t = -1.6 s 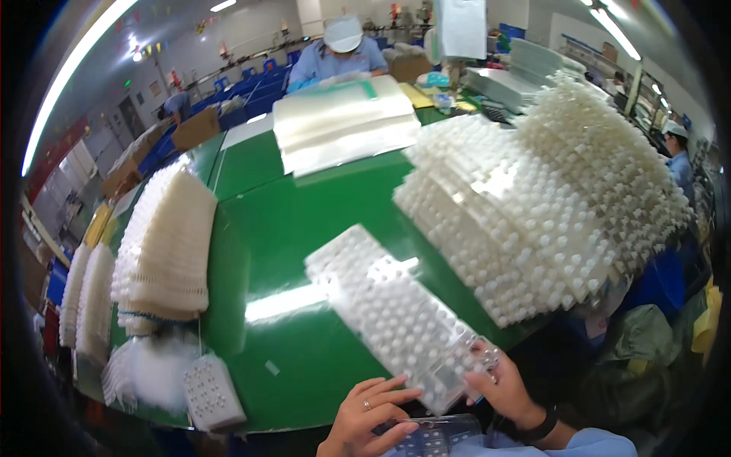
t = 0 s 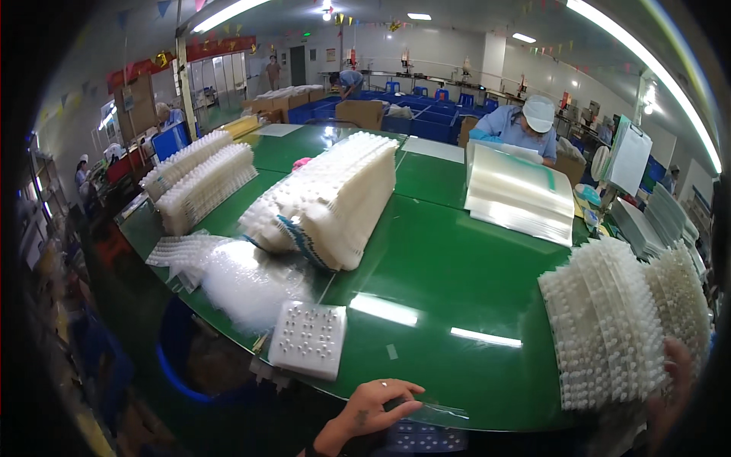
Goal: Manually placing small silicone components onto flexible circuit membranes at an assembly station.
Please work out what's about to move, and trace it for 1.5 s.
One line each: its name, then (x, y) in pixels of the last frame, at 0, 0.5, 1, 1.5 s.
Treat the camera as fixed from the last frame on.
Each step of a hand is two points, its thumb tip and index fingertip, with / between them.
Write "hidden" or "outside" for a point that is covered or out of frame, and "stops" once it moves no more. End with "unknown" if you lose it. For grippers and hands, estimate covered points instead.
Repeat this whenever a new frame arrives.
white silicone keypad sheet: hidden hidden (367, 155) (439, 297)
clear flexible circuit membrane: (432, 428) (447, 419) (451, 415) outside
left hand: (431, 403)/(424, 401) (444, 399)/(434, 397) (444, 395)/(436, 392) (433, 434)/(433, 428)
right hand: (636, 422)/(664, 357) (318, 183)/(329, 166) (365, 130)/(367, 137) (448, 358)/(442, 353)

